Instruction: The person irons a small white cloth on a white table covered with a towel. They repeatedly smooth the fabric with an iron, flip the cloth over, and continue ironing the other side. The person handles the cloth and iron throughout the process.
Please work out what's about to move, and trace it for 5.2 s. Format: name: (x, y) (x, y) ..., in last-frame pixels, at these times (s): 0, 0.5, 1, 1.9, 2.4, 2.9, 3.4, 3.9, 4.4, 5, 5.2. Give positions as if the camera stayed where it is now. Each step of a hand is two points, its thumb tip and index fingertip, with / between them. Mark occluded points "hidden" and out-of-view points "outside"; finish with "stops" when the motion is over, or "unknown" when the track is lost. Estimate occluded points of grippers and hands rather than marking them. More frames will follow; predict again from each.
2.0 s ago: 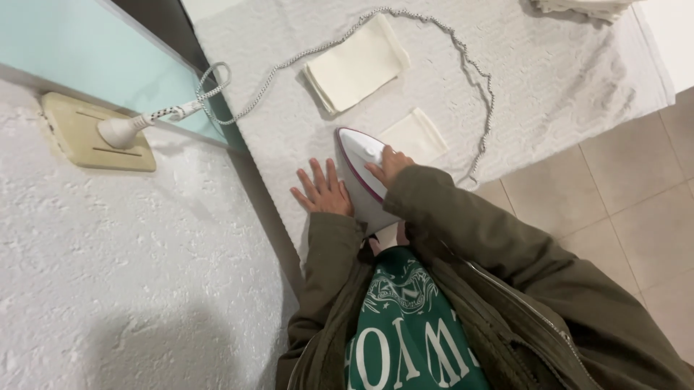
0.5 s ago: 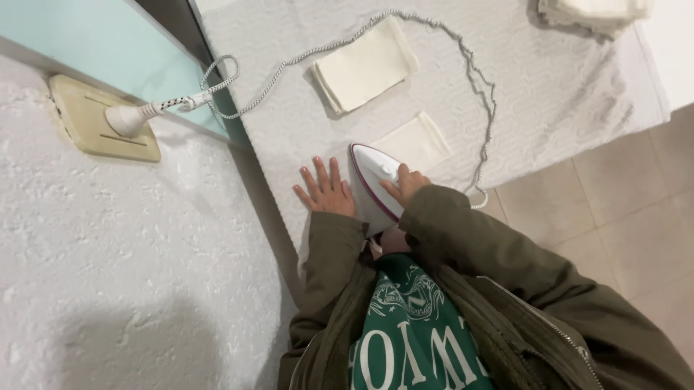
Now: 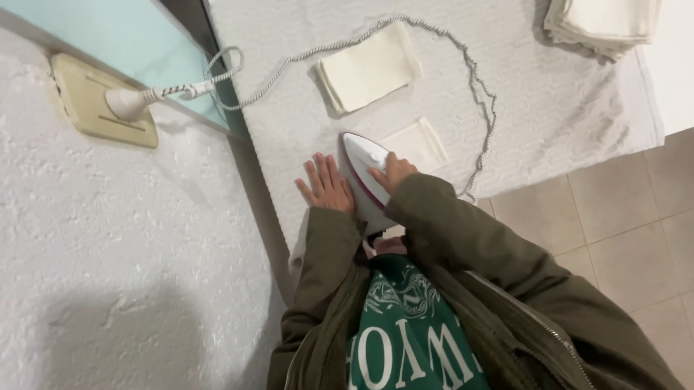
white and magenta iron: (374, 170) (385, 167) (383, 150) (406, 141) (409, 142) (420, 139) (424, 132) stops
left hand: (344, 179)/(329, 156) (348, 177)/(338, 152) (353, 181)/(342, 154) (375, 176)/(363, 148) (377, 171)/(365, 144) (375, 175)/(363, 148) stops
right hand: (370, 173)/(391, 166) (382, 171)/(402, 166) (383, 152)/(405, 152) (402, 134)/(423, 136) (404, 127)/(424, 130) (418, 125)/(436, 131) (425, 113)/(441, 120) (420, 122)/(438, 123) stops

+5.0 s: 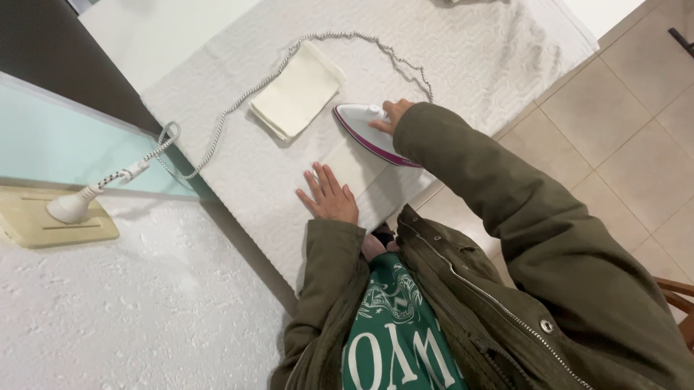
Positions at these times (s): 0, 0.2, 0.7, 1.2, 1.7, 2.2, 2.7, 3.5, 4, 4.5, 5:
white and magenta iron: (377, 133) (376, 129) (378, 128) (377, 127) (368, 139) (343, 170) (331, 159) (394, 110) (413, 96) (413, 96) (398, 126)
small white cloth: (357, 164) (357, 164) (357, 164) (357, 164) (357, 164) (357, 164) (357, 164) (337, 143) (336, 150) (331, 141) (327, 145)
left hand: (343, 186)/(322, 165) (343, 185)/(322, 164) (343, 184)/(321, 164) (342, 185)/(320, 164) (337, 184)/(315, 165) (296, 187)/(274, 170) (300, 182)/(274, 166) (323, 172)/(307, 161) (316, 172)/(311, 168) (327, 196)/(334, 191) (312, 167)/(298, 164)
right hand: (369, 122)/(388, 115) (370, 119)/(390, 112) (372, 116)/(393, 111) (371, 117)/(392, 111) (358, 130)/(377, 124) (334, 169)/(354, 158) (329, 161)/(349, 150) (389, 104)/(411, 93) (364, 144)/(345, 133) (404, 137)/(381, 135) (393, 119)/(408, 118)

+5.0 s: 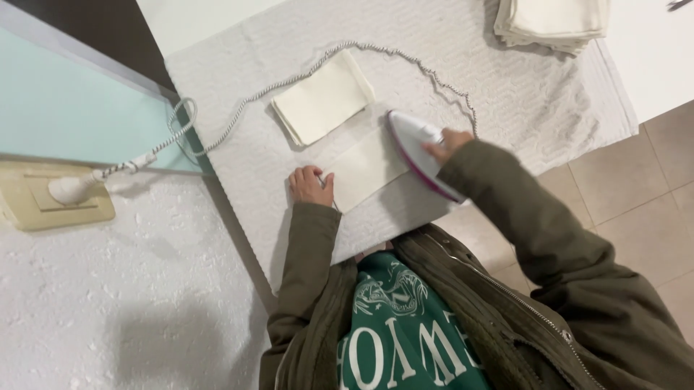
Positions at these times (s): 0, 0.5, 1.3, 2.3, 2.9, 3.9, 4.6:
white and magenta iron: (425, 154) (389, 160) (361, 180) (342, 177) (349, 175) (394, 155) (452, 132)
small white cloth: (365, 169) (349, 177) (352, 160) (342, 168) (342, 168) (342, 168) (362, 167)
left hand: (332, 176)/(319, 171) (324, 171)/(318, 171) (314, 174)/(308, 166) (319, 196)/(304, 172) (320, 195)/(305, 171) (336, 186)/(319, 162) (344, 183)/(333, 178)
right hand: (424, 147)/(438, 148) (386, 159)/(405, 155) (357, 181)/(376, 172) (335, 177)/(358, 173) (341, 174)/(364, 170) (389, 151)/(413, 151) (376, 158)/(355, 135)

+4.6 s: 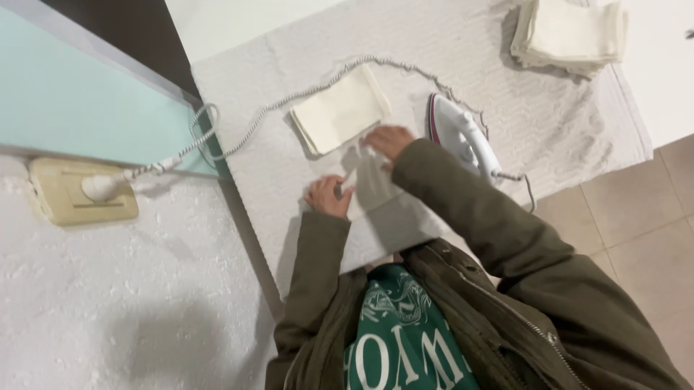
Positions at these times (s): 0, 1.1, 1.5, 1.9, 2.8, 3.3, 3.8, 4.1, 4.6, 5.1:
white and magenta iron: (460, 141) (460, 141) (460, 141) (460, 141) (460, 141) (460, 141) (460, 141) (460, 141) (453, 137) (395, 177)
small white cloth: (370, 175) (343, 104) stops
small white cloth: (574, 32) (574, 32) (562, 38) (557, 30) (372, 195) (366, 195) (367, 198) (364, 192) (386, 175) (386, 175)
left hand: (351, 191)/(341, 185) (306, 111)/(297, 104) (348, 96)/(343, 84) (375, 99)/(375, 87) (334, 182)/(333, 180) (336, 192)/(328, 192) (331, 191)/(325, 194) (373, 205)/(359, 179) (323, 200)/(310, 178) (334, 207)/(332, 186)
right hand: (384, 167)/(364, 144) (539, 38)/(549, 24) (546, 45)/(550, 40) (557, 36)/(559, 32) (416, 184)/(414, 180) (386, 178)/(383, 160) (360, 212)/(359, 176) (368, 203)/(364, 172) (459, 127)/(473, 121) (395, 174)/(411, 173)

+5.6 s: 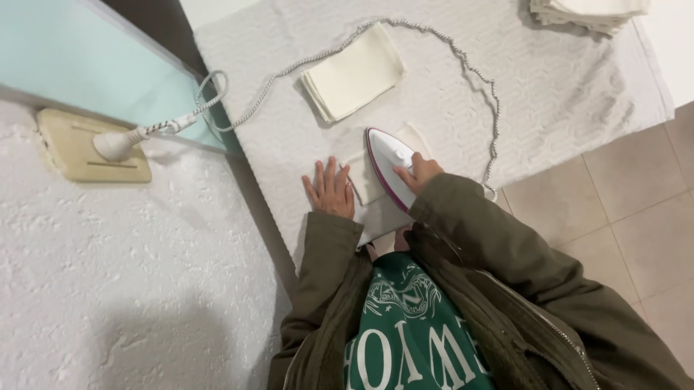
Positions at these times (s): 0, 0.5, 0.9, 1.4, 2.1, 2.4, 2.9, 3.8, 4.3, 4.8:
white and magenta iron: (395, 169) (373, 168) (374, 172) (369, 166) (375, 176) (375, 175) (370, 163) (373, 156) (386, 161) (393, 153)
left hand: (347, 184)/(346, 167) (341, 185)/(341, 168) (339, 182)/(340, 170) (343, 186)/(332, 163) (344, 185)/(332, 161) (343, 183)/(332, 160) (343, 184)/(331, 161) (345, 184)/(332, 159) (357, 188)/(355, 162) (367, 184)/(351, 158)
right hand: (393, 167)/(411, 161) (372, 169)/(392, 163) (371, 172)/(391, 165) (368, 169)/(388, 165) (372, 176)/(392, 169) (374, 176)/(394, 171) (370, 169)/(392, 164) (373, 160)/(395, 157) (381, 158)/(404, 155) (390, 152)/(411, 151)

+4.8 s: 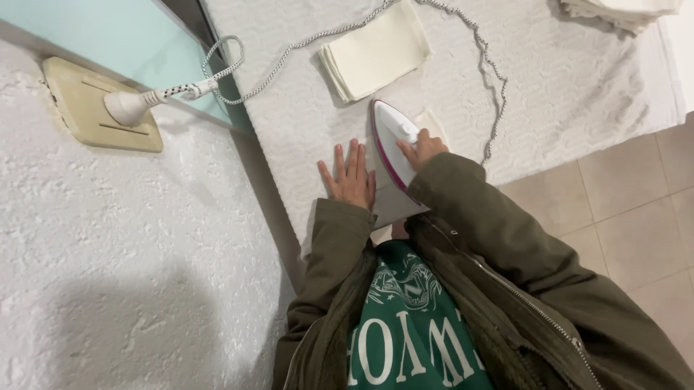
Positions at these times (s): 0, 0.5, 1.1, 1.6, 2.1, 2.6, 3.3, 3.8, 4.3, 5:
white and magenta iron: (400, 144) (400, 141) (407, 139) (410, 132) (419, 129) (429, 127) (433, 141) (432, 136) (429, 135) (426, 133)
left hand: (373, 173)/(360, 146) (380, 165)/(371, 139) (379, 165)/(370, 138) (380, 165)/(371, 138) (379, 165)/(370, 138) (379, 166)/(370, 137) (408, 155)/(400, 127) stops
right hand: (398, 142)/(419, 143) (401, 142)/(421, 143) (408, 136)/(428, 137) (410, 128)/(430, 134) (418, 120)/(439, 126) (428, 114)/(450, 120) (436, 131)/(453, 136) (435, 128)/(454, 132) (430, 127)/(450, 132) (431, 128)/(448, 136)

